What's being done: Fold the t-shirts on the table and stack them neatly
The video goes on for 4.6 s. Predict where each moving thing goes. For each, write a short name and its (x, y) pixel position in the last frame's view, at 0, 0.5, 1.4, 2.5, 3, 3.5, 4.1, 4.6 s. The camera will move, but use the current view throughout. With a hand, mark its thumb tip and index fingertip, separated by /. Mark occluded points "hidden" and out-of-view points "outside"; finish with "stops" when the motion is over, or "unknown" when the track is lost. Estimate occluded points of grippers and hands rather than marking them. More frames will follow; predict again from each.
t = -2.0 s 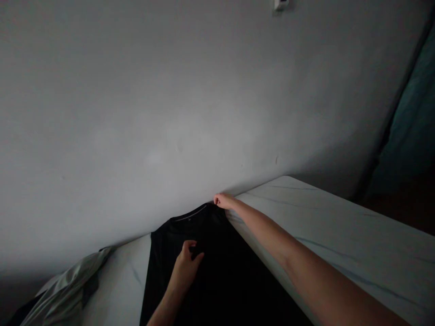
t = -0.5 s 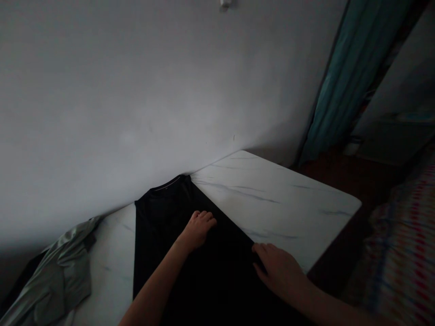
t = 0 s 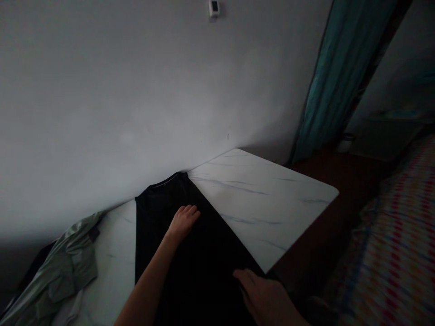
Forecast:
black t-shirt: (187, 258) (189, 260) (187, 263) (194, 273) (190, 257) (182, 227) (181, 222) (182, 222)
left hand: (194, 218)/(199, 219) (188, 225)/(195, 225) (214, 273)/(221, 258) outside (171, 273)/(176, 272) (171, 191)/(169, 191) (166, 187)/(166, 186) (167, 193)/(164, 192)
right hand: (249, 289)/(233, 276) (250, 320)/(233, 300) (243, 285)/(241, 261) outside (237, 246)/(235, 252) unknown

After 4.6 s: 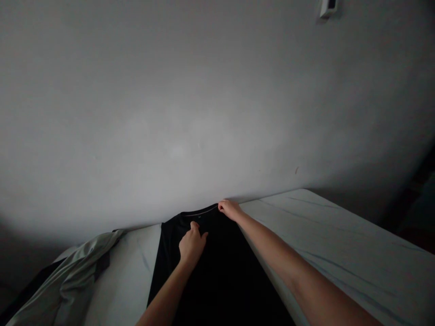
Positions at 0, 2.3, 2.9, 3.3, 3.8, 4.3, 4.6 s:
black t-shirt: (214, 290) outside (206, 303) stops
left hand: (204, 234)/(199, 229) outside (161, 235)/(167, 232) (163, 235)/(164, 233) (164, 236)/(165, 232) (165, 235)/(165, 231) (163, 233)/(164, 229)
right hand: (222, 211)/(220, 211) outside (193, 245)/(195, 241) (194, 243)/(196, 242) (196, 243)/(197, 242) (159, 274)/(157, 256) (157, 262)/(157, 246)

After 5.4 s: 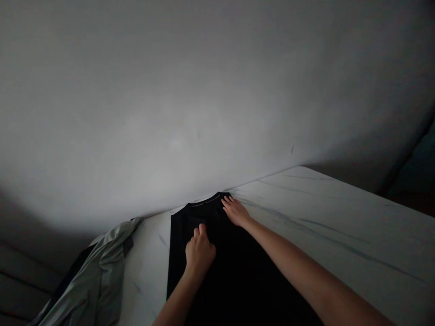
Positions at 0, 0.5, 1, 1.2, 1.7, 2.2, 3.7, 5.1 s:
black t-shirt: (223, 276) (221, 272) (223, 276) (225, 282) (230, 306) (227, 300) (221, 267) (227, 273)
left hand: (206, 244)/(205, 233) (190, 241)/(191, 233) (194, 244)/(194, 238) (219, 261)/(216, 255) (217, 279)/(222, 273) (214, 255)/(217, 250) (179, 211)/(178, 212) unknown
right hand: (224, 208)/(221, 201) (221, 209)/(221, 200) (220, 209)/(220, 199) (221, 213)/(221, 202) (233, 264)/(229, 243) (231, 240)/(228, 226) (218, 202)/(224, 193) (225, 197)/(223, 197)

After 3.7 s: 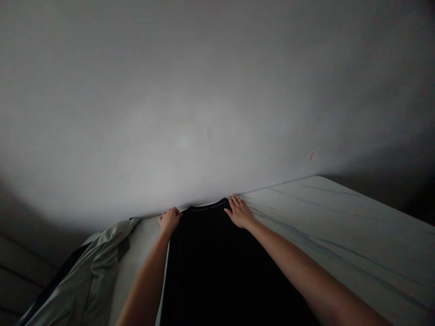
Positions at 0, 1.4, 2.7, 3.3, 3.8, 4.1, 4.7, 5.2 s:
black t-shirt: (223, 283) (229, 290) (225, 280) (227, 287) (226, 291) (224, 293) (228, 303) (227, 296)
right hand: (224, 209)/(230, 198) (232, 203)/(230, 203) (235, 204)/(232, 203) (229, 214)/(233, 203) (230, 208)/(236, 198) (224, 212)/(232, 201) (215, 223)/(213, 217) (201, 229)/(206, 226)

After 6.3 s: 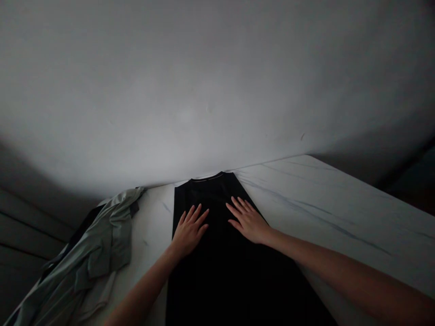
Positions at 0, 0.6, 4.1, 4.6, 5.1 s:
black t-shirt: (221, 252) (238, 301) outside (241, 306) (226, 247)
left hand: (206, 225)/(209, 210) (196, 310)/(193, 275) unknown
right hand: (228, 219)/(227, 203) (249, 307)/(236, 266) unknown

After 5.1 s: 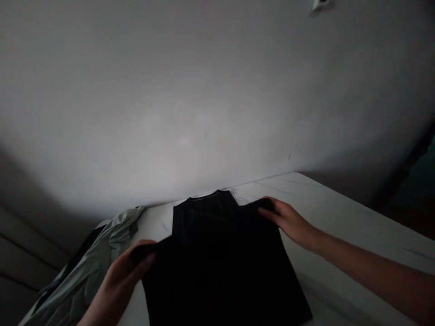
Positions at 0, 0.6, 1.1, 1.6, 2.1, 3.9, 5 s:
black t-shirt: (219, 263) (214, 236) (214, 240) (213, 238) (237, 172) (297, 207) (307, 198)
left hand: (154, 257)/(156, 249) (183, 199)/(180, 199) (177, 206)/(175, 204) (184, 202)/(180, 204) (208, 151)/(199, 152) (254, 181)/(254, 178) (322, 219)/(312, 205)
right hand: (256, 210)/(254, 210) (226, 188)/(224, 186) (226, 192)/(229, 188) (222, 191)/(225, 190) (273, 140)/(272, 139) unknown

